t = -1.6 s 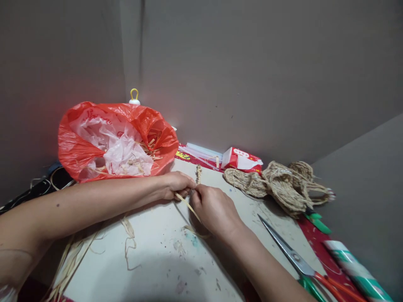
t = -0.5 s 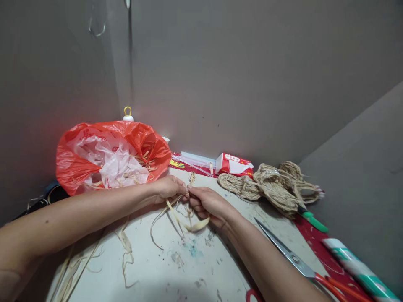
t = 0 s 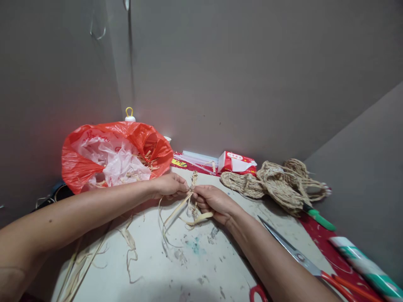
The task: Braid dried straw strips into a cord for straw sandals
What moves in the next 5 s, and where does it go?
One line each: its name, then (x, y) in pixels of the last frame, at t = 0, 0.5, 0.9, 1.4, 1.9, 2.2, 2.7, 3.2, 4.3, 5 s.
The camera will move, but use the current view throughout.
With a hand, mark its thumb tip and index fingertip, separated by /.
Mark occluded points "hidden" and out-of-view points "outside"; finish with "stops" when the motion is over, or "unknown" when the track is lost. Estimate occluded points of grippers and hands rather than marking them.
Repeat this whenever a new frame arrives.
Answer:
dried straw strip: hidden (71, 259) (71, 259) (57, 289) (18, 297) (84, 251) (158, 224) (161, 224) (159, 222) (173, 228)
left hand: (195, 191)/(184, 192) (160, 175)/(157, 178) (114, 170)/(114, 177) (83, 218)/(78, 223) (74, 227)/(77, 221) (134, 201)/(129, 206) (188, 191)/(185, 192) (191, 192)/(185, 191) (189, 191)/(187, 194) (195, 195)/(195, 189)

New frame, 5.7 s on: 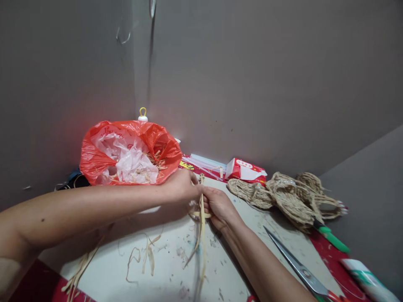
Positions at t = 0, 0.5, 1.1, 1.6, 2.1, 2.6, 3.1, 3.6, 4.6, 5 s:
left hand: (199, 188)/(198, 187) (199, 195)/(198, 197) (201, 194)/(201, 197) (201, 197)/(198, 199) (200, 200)/(197, 202) (201, 198)/(193, 194) (205, 198)/(196, 196) (201, 194)/(193, 194) (201, 194)/(197, 197) (203, 193)/(197, 196)
right hand: (196, 185)/(202, 195) (194, 191)/(203, 201) (196, 189)/(203, 198) (198, 197)/(203, 202) (204, 199)/(208, 206) (201, 200)/(201, 211) (196, 222)/(192, 225) (202, 183)/(208, 195) (202, 197)/(208, 200) (200, 191)/(210, 199)

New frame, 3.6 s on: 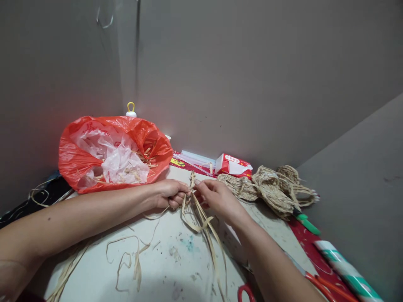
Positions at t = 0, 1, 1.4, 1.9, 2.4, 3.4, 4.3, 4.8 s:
braided straw cord: (192, 189) (191, 192) (191, 190) (191, 186) (191, 184) (193, 192) (204, 187) (198, 191)
left hand: (192, 191)/(184, 192) (192, 191)/(189, 195) (195, 191)/(188, 194) (188, 194)/(192, 201) (192, 196)/(192, 198) (165, 175)/(168, 179) (203, 197)/(202, 192) (205, 213)/(210, 213)
right hand: (193, 180)/(199, 193) (193, 195)/(199, 198) (191, 189)/(201, 197) (186, 192)/(193, 200) (184, 185)/(192, 196) (196, 192)/(206, 199) (206, 189)/(214, 194) (198, 193)/(206, 200)

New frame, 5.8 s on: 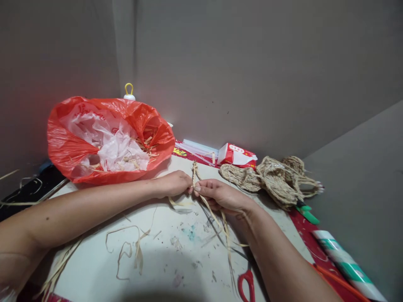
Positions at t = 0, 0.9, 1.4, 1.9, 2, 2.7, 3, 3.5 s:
right hand: (192, 188)/(195, 195) (197, 192)/(204, 199) (189, 191)/(188, 201) (181, 222)/(175, 221) (167, 255)/(172, 258) (186, 177)/(191, 191) (189, 176)/(200, 193) (191, 181)/(203, 193)

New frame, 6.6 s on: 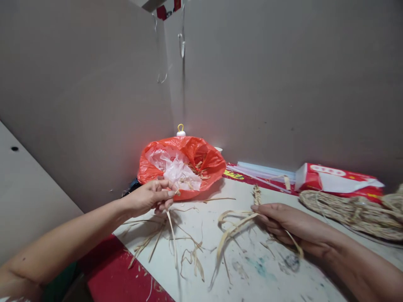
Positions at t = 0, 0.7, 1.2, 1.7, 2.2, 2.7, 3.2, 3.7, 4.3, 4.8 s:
braided straw cord: (256, 208) (256, 206) (256, 205) (255, 205) (253, 200) (255, 199) (248, 205) (253, 207) stops
dried straw strip: (171, 222) (223, 220) (233, 224) (218, 215) hidden hidden hidden hidden hidden hidden
left hand: (177, 192)/(175, 193) (246, 204)/(243, 204) (253, 212)/(248, 207) (250, 208)/(251, 209) (249, 204)/(252, 210) (253, 218)/(254, 208) (239, 197)/(242, 198) (253, 210)/(251, 218) (253, 210)/(246, 213) (256, 212)/(249, 216)
right hand: (249, 205)/(270, 221) (250, 202)/(272, 220) (253, 202)/(275, 220) (252, 201)/(272, 218) (245, 200)/(254, 214) (241, 198)/(254, 215) (240, 202)/(254, 214) (249, 207)/(258, 219) (249, 213)/(263, 223) (262, 216)/(269, 227)

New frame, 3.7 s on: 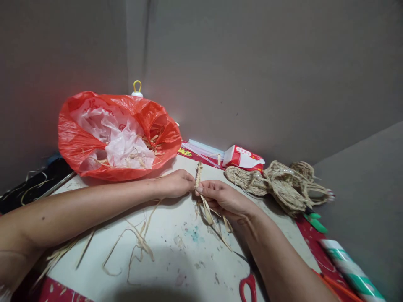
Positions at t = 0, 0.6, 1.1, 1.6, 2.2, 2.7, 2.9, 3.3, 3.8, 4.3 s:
right hand: (195, 187)/(199, 195) (195, 192)/(202, 198) (202, 192)/(205, 200) (191, 193)/(188, 201) (158, 268)/(174, 275) (189, 176)/(189, 190) (188, 177)/(195, 192) (193, 184)/(203, 194) (186, 181)/(195, 194) (187, 182)/(197, 194)

